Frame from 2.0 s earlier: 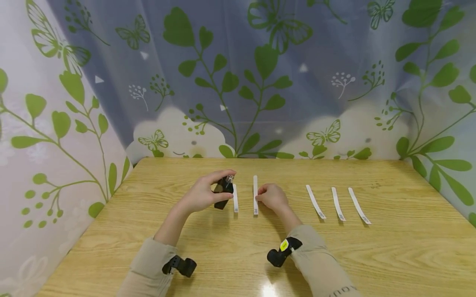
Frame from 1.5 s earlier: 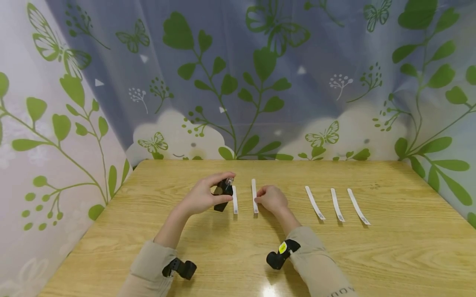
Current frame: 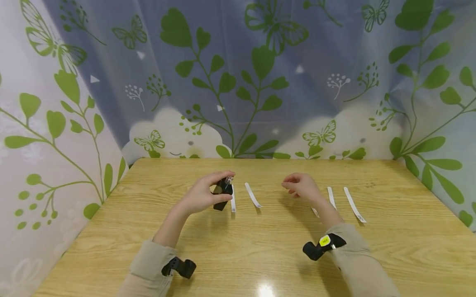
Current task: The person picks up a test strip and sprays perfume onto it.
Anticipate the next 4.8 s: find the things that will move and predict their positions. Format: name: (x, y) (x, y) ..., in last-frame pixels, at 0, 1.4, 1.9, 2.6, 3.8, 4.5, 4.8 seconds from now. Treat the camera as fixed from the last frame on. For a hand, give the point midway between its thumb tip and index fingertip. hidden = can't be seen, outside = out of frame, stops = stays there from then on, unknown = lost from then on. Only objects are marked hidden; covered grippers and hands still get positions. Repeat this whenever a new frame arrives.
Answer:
black perfume bottle: (222, 194) (226, 197) (226, 198) (229, 203) stops
white paper test strip: (315, 212) (315, 212) (311, 201) stops
left hand: (235, 183) (238, 186) (239, 187) (240, 191) stops
right hand: (281, 180) (308, 188) (306, 193) (305, 194) (305, 199) (308, 195) (307, 192)

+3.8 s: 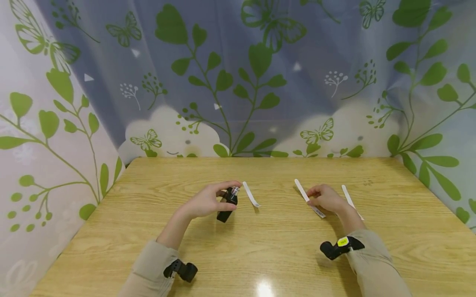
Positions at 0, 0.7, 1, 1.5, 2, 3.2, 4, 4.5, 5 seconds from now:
black perfume bottle: (227, 205) (226, 204) (226, 203) (228, 201) (230, 201) (236, 199) (238, 200) (234, 196) (231, 195)
white paper test strip: (308, 199) (310, 199) (309, 197) (305, 188) (291, 191) (275, 205) stops
left hand: (240, 193) (238, 193) (238, 192) (240, 190) (242, 189) (247, 189) (250, 191) (246, 184) (244, 184)
right hand: (303, 197) (305, 194) (305, 191) (300, 182) (288, 187) (273, 199) stops

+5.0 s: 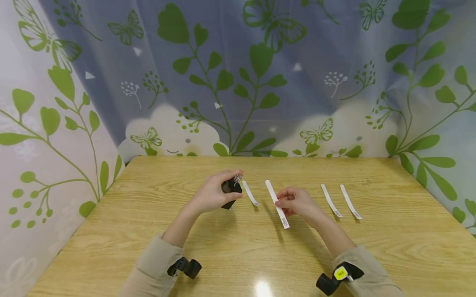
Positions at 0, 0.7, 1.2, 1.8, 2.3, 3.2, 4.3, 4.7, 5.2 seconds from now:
white paper test strip: (277, 205) (279, 204) (279, 205) (280, 206) (282, 200) (274, 192) (270, 192) stops
right hand: (274, 198) (275, 199) (275, 199) (276, 199) (279, 195) (272, 188) (269, 190) stops

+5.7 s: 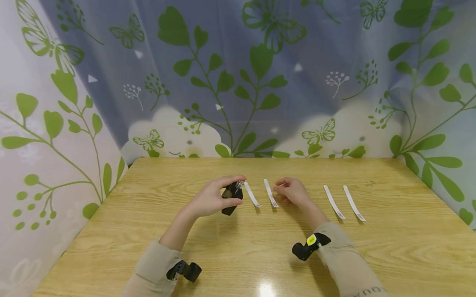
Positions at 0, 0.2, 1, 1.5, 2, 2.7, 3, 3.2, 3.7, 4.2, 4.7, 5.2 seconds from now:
right hand: (273, 184) (277, 183) (303, 179) (319, 180) (327, 184) (326, 193) (325, 195) (325, 196) (327, 198) (327, 194) (327, 193) (318, 186)

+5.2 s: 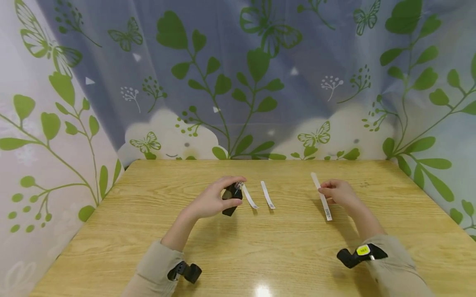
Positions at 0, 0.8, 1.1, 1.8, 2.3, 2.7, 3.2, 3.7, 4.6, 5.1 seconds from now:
white paper test strip: (322, 196) (300, 196) (292, 197) (283, 200) (280, 202) stops
right hand: (314, 187) (295, 186) (287, 188) (280, 192) (277, 194) (277, 195) stops

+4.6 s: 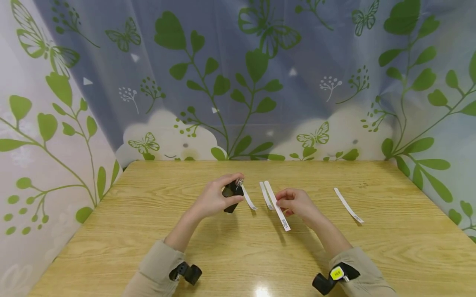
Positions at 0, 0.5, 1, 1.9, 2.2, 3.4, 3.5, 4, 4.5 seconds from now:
white paper test strip: (277, 205) (277, 206) (277, 206) (277, 207) (278, 207) (289, 194) stops
right hand: (274, 199) (273, 198) (274, 199) (274, 198) (275, 198) (286, 187) (286, 187) (284, 191) (285, 191)

